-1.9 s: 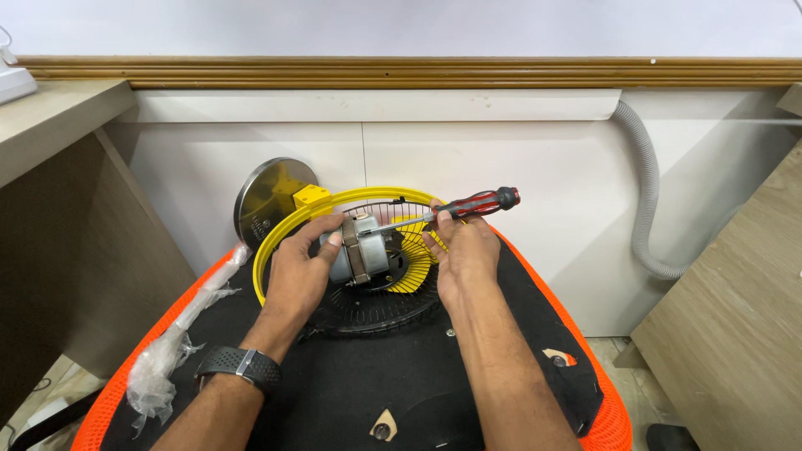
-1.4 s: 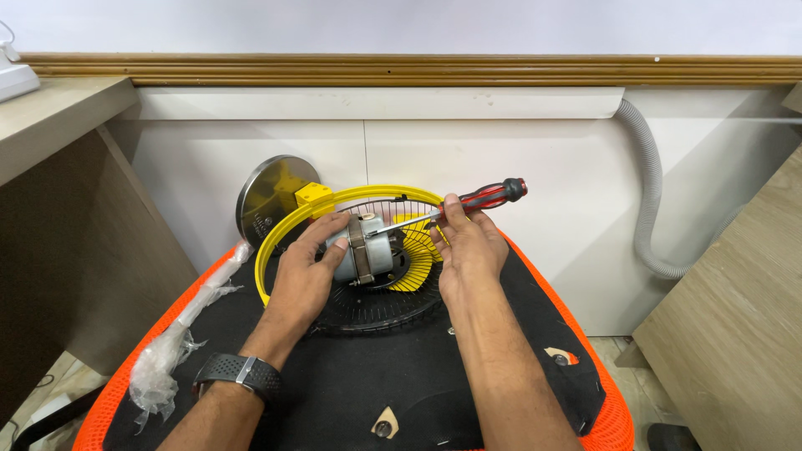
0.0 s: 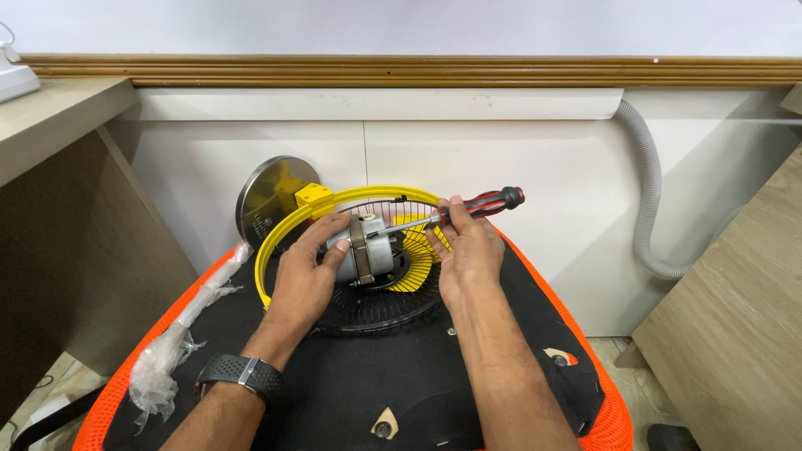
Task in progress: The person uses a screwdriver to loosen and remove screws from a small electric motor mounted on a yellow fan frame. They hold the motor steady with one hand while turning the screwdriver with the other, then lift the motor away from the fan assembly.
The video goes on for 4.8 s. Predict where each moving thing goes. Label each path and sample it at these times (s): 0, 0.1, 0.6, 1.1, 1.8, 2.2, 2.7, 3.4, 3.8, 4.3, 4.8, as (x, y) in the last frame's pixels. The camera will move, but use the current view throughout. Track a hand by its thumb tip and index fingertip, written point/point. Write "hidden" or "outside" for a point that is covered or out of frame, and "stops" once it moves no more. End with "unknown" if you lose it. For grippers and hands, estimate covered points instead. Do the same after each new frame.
left hand: (345, 244)/(346, 217) (346, 244)/(347, 216) (344, 240)/(347, 217) (343, 241)/(344, 217) (338, 233)/(342, 218) (349, 244)/(345, 217) (348, 234)/(348, 216) (328, 229)/(333, 213) (341, 239)/(342, 215) (340, 237)/(346, 215) (344, 245)/(345, 216)

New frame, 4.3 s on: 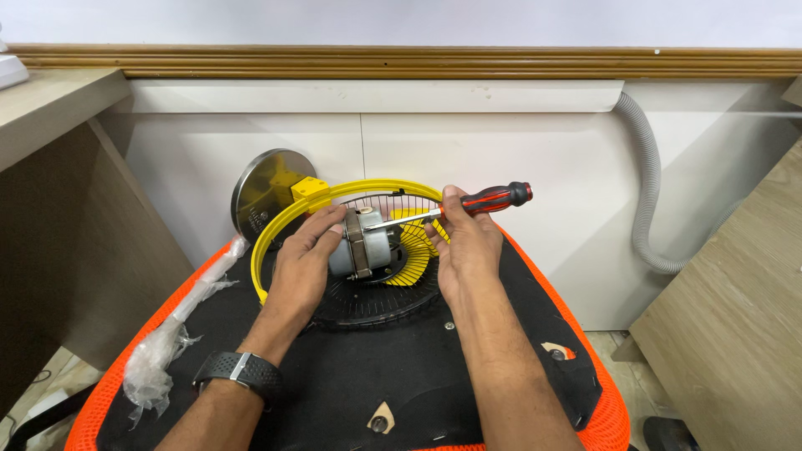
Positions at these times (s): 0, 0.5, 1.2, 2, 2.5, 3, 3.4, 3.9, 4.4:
right hand: (448, 192)/(449, 195) (452, 191)/(450, 195) (456, 199)/(456, 198) (452, 203)/(453, 194) (454, 205)/(452, 197) (470, 203)/(457, 199) (462, 201)/(451, 199) stops

